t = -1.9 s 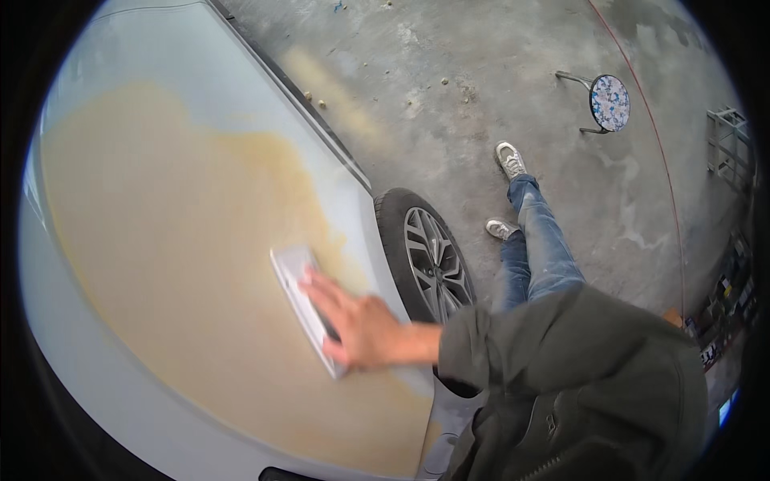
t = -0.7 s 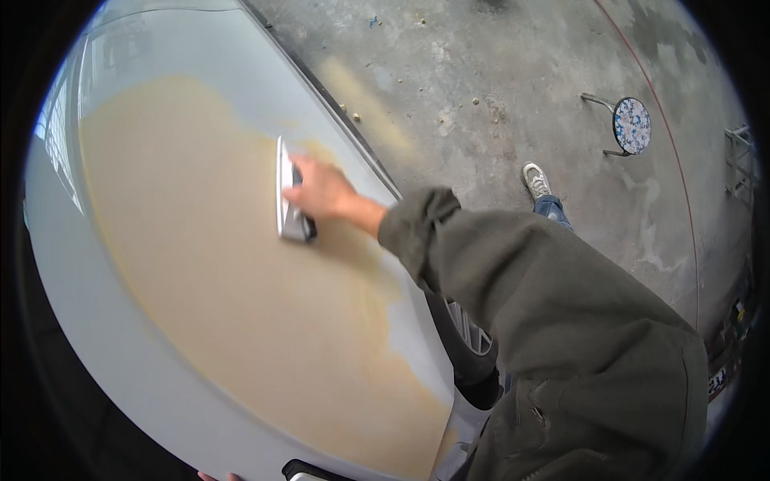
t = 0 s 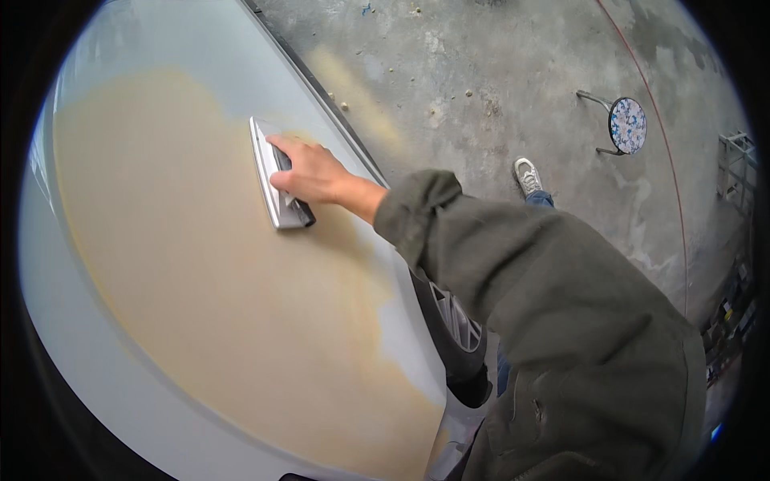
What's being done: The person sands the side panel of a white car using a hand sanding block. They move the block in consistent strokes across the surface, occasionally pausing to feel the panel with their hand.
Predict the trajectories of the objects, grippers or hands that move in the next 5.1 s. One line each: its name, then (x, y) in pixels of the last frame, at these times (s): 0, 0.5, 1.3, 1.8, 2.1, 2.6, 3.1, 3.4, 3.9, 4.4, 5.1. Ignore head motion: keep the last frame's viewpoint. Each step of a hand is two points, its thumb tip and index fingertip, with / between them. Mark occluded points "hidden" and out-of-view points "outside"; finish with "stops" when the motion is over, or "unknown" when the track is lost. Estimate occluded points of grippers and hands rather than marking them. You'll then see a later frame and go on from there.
white hand sanding block with dark grip: (279, 176) (294, 218) (324, 259) (322, 248) (329, 264) (301, 216) (285, 168) (259, 217) (236, 189) (182, 233) (231, 377)
right hand: (275, 183)/(276, 141) (298, 228)/(286, 179) (333, 274)/(316, 224) (330, 261)/(313, 211) (339, 283)/(316, 234) (305, 227)/(293, 179) (284, 183)/(280, 133) (268, 229)/(250, 175) (235, 200)/(221, 143) (185, 247)/(163, 181) (272, 412)/(209, 361)

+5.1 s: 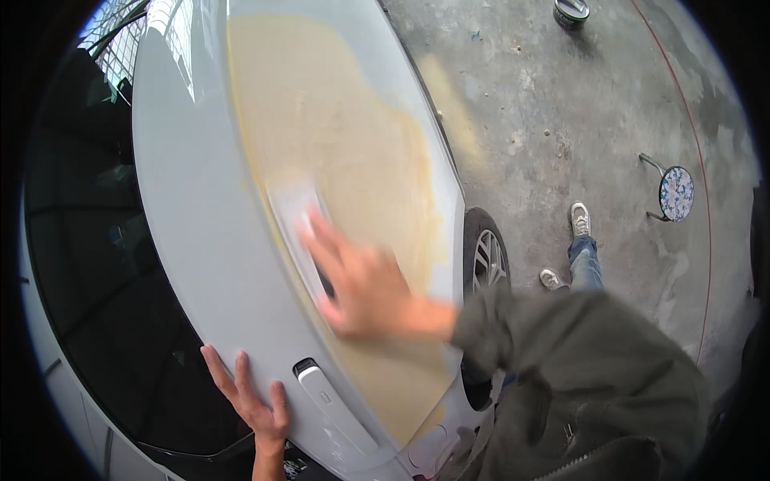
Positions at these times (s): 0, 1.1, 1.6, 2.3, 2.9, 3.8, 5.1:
white hand sanding block with dark grip: (313, 250) (349, 245) (353, 191) (334, 77) (336, 207) (533, 178) (648, 230)
left hand: (274, 383)/(238, 350) (278, 393)/(248, 364) (288, 393)/(254, 367) (288, 387)/(255, 360) (299, 395)/(266, 370) (295, 351)/(265, 328) unknown
right hand: (326, 297)/(305, 227) (369, 278)/(347, 227) (367, 210)/(349, 162) (332, 97)/(333, 62) (330, 206)/(318, 159) (542, 186)/(526, 143) (655, 241)/(652, 198)

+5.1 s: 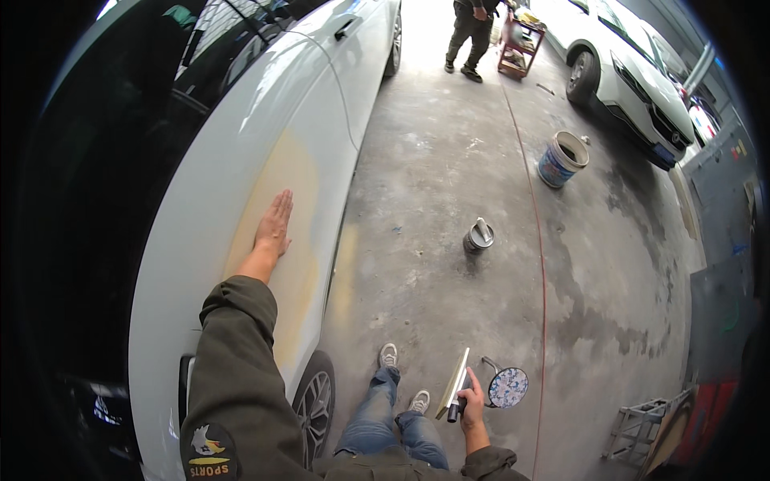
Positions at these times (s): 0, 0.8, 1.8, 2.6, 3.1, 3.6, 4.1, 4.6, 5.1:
white hand sanding block with dark grip: (456, 387) (450, 410) outside (241, 438) (230, 438) (229, 443) (226, 446) (225, 445) (219, 437)
right hand: (460, 394)/(465, 369) (460, 417)/(455, 388) (335, 473)/(326, 472) (244, 446)/(253, 417) (231, 442)/(237, 415) (231, 448)/(238, 421) (229, 451)/(237, 422) (228, 452)/(231, 422) (224, 447)/(226, 414)

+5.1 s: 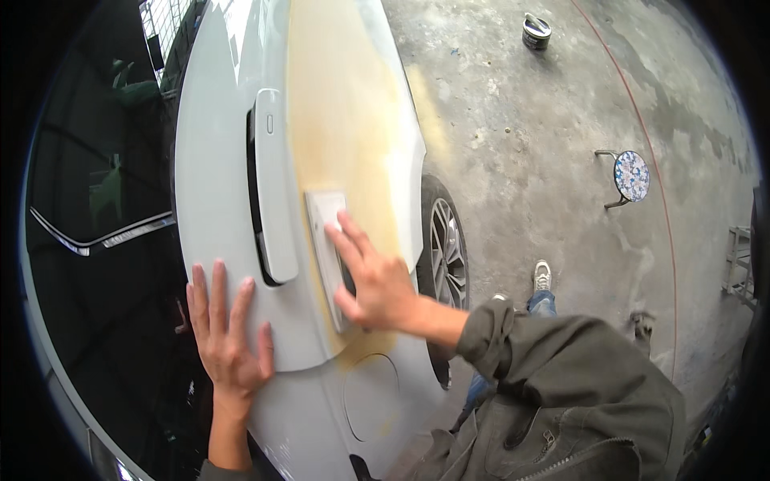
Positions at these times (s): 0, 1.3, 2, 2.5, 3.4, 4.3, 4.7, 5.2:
white hand sanding block with dark grip: (332, 259) (338, 220) (361, 154) (366, 151) (359, 188) (344, 207) (342, 241) (341, 249)
left hand: (253, 326)/(245, 282) (253, 328)/(246, 283) (253, 332)/(244, 286) (251, 333)/(242, 287) (244, 343)/(234, 297) (247, 344)/(236, 298) (246, 337)/(237, 292) (246, 334)/(237, 289)
right hand: (342, 274)/(335, 214) (341, 227)/(338, 173) (360, 173)/(362, 133) (364, 163)/(367, 124) (358, 205)/(360, 157) (347, 219)/(357, 169) (347, 254)/(349, 194) (347, 267)/(344, 202)

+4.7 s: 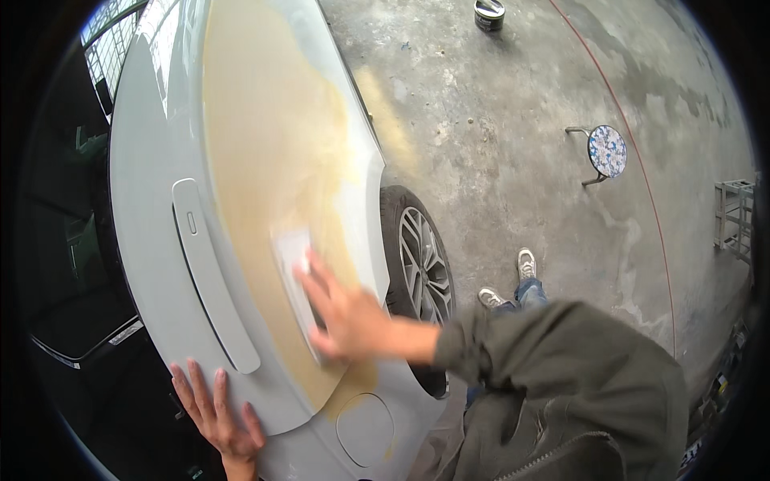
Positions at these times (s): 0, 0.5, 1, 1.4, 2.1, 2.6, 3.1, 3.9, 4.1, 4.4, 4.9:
white hand sanding block with dark grip: (304, 295) (304, 305) (298, 287) (297, 145) (311, 319) (328, 331) (335, 336) (388, 220) (430, 255) (465, 290) (515, 345)
left hand: (234, 405)/(215, 370) (234, 403)/(214, 367) (233, 405)/(214, 369) (239, 404)/(218, 368) (232, 395)/(217, 360) (230, 390)/(216, 355) (227, 388)/(213, 356) (227, 389)/(214, 356) (225, 383)/(213, 350) (238, 374)/(215, 352) (476, 357)/(467, 345)
right hand: (312, 306)/(303, 244) (314, 320)/(297, 256) (312, 303)/(291, 241) (294, 158)/(301, 119) (318, 336)/(298, 277) (331, 338)/(323, 284) (338, 353)/(330, 298) (392, 228)/(396, 186) (438, 249)/(418, 230) (491, 271)/(477, 287) (524, 306)/(494, 345)

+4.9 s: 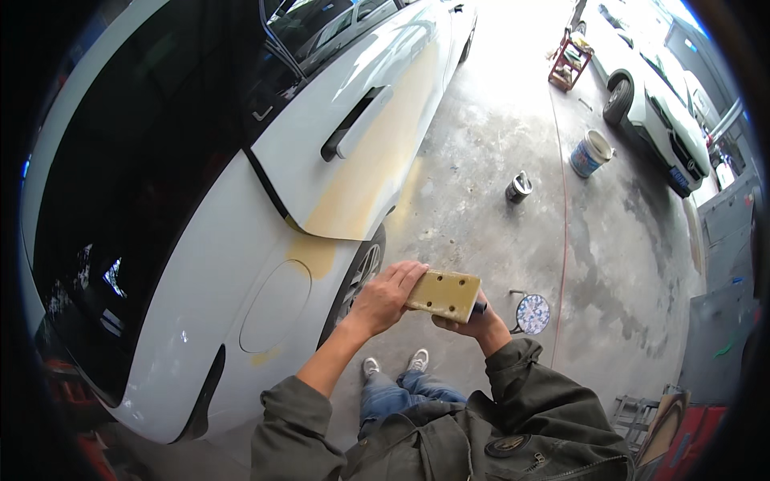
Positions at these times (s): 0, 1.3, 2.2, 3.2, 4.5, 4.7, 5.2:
white hand sanding block with dark grip: (443, 295) hidden (360, 206) (368, 189) (350, 192) (343, 205) (350, 195)
left hand: (408, 299)/(421, 265) outside/(439, 8) (297, 155)/(312, 130) (301, 148)/(320, 122) (304, 147)/(322, 120) stops

